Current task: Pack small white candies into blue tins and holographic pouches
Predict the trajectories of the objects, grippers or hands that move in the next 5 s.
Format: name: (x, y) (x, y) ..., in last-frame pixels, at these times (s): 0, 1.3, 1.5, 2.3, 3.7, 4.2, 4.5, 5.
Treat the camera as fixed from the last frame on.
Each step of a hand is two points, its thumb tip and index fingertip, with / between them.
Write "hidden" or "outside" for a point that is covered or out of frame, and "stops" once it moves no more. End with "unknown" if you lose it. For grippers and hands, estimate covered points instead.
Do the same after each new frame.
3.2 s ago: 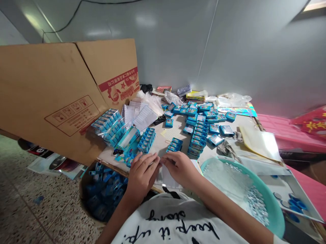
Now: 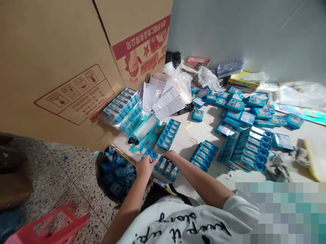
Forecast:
holographic sticker sheet: hidden (265, 221) (265, 221) (273, 216) (294, 232) stops
left hand: (156, 160)/(152, 162) (203, 195)/(201, 189) (215, 194)/(211, 190) (304, 234)/(298, 229) (184, 191)/(178, 168) (152, 168)/(150, 149) (150, 159)/(152, 160) (152, 156)/(151, 154)
right hand: (160, 154)/(164, 156) (242, 218)/(249, 210) (233, 212)/(247, 208) (314, 238)/(299, 231) (196, 196)/(191, 179) (149, 166)/(152, 165) (150, 153)/(153, 154) (156, 149)/(155, 150)

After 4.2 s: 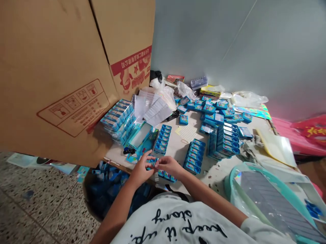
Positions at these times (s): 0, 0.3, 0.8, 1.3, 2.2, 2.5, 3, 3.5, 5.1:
holographic sticker sheet: (267, 201) (267, 201) (267, 201) (267, 201) (247, 195) (258, 205) (251, 202) (257, 210) (261, 199)
left hand: (157, 168)/(152, 151) (152, 162)/(153, 164) (152, 161)/(151, 159) (151, 160)/(146, 163) (247, 182)/(249, 179) (248, 185)/(248, 181) (251, 185)/(248, 186) (243, 187)/(245, 184) (147, 158)/(147, 160)
right hand: (154, 165)/(156, 166) (152, 155)/(154, 157) (154, 153)/(154, 154) (154, 152)/(156, 152) (254, 210)/(252, 196) (264, 211)/(257, 200) (254, 188)/(248, 185) (249, 186)/(244, 186) (148, 151)/(149, 152)

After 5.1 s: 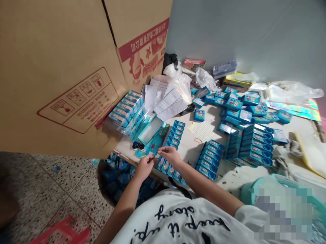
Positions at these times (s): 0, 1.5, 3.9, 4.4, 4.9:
holographic sticker sheet: (285, 218) (285, 218) (205, 162) (227, 176) (223, 224)
row of blue tins: (169, 168) (168, 165) (216, 198) (216, 198) hidden
row of blue tins: (209, 159) (209, 159) (209, 159) (221, 148) (216, 170)
left hand: (157, 159)/(157, 160) (158, 163)/(155, 158) (205, 151)/(202, 150) (224, 156)/(220, 156) (209, 209)/(208, 204)
right hand: (158, 152)/(158, 152) (198, 172)/(193, 176) (238, 160)/(227, 158) (236, 158)/(227, 149) unknown

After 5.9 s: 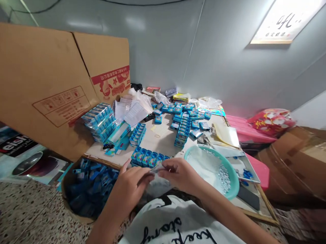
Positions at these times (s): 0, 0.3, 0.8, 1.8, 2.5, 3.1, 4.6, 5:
holographic sticker sheet: (156, 186) (156, 191) (166, 191) (208, 162) (210, 166) stops
small holographic sticker: hidden hidden hidden (158, 162) (178, 157) (172, 157) (167, 159) (167, 161)
left hand: (153, 180)/(155, 174) (156, 177)/(155, 185) (162, 177)/(164, 174) (165, 165)/(155, 162) (176, 156)/(164, 153) (170, 158)/(166, 156) (167, 161)/(162, 159) (167, 160)/(163, 160)
right hand: (159, 174)/(161, 180) (167, 171)/(165, 175) (168, 170)/(170, 180) (236, 167)/(235, 170) (187, 160)/(181, 156) (174, 149)/(173, 152) (167, 153)/(166, 152) (179, 153)/(177, 153)

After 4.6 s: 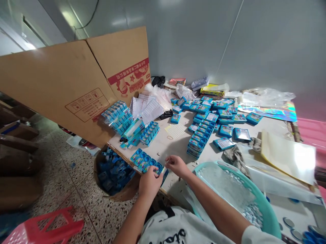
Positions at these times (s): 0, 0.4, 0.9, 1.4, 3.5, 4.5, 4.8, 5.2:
holographic sticker sheet: (204, 203) (204, 203) (204, 203) (209, 191) hidden (165, 198) stops
small holographic sticker: hidden hidden hidden hidden (138, 171) (132, 168) (135, 170) (146, 168)
left hand: (162, 174)/(158, 170) (160, 174)/(157, 172) (160, 180)/(158, 174) (169, 190)/(168, 183) (147, 179)/(143, 164) (135, 166)/(133, 158) (135, 166)/(133, 163) (149, 170)/(148, 166)
right hand: (165, 164)/(166, 163) (180, 168)/(178, 167) (239, 193)/(237, 181) (224, 214)/(225, 191) unknown

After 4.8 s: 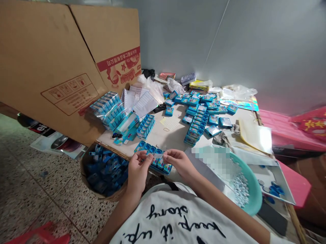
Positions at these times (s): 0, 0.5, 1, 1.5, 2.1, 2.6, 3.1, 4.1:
holographic sticker sheet: (205, 170) (205, 170) hidden hidden (205, 161) (223, 172) (312, 208) (298, 205)
small holographic sticker: (157, 156) (162, 155) (165, 150) (164, 154) (173, 155) hidden hidden hidden
left hand: (151, 155)/(145, 153) (161, 159)/(157, 155) (163, 159)/(164, 157) (161, 161)/(161, 158) (181, 172)/(180, 172) (222, 182)/(224, 182) (224, 189)/(243, 178) (218, 206)/(232, 206)
right hand: (162, 155)/(163, 159) (168, 149)/(167, 151) (169, 148)/(163, 143) (166, 152)/(163, 150) (207, 173)/(211, 166) (216, 184)/(224, 180) (237, 188)/(235, 184) (245, 173)/(231, 166)

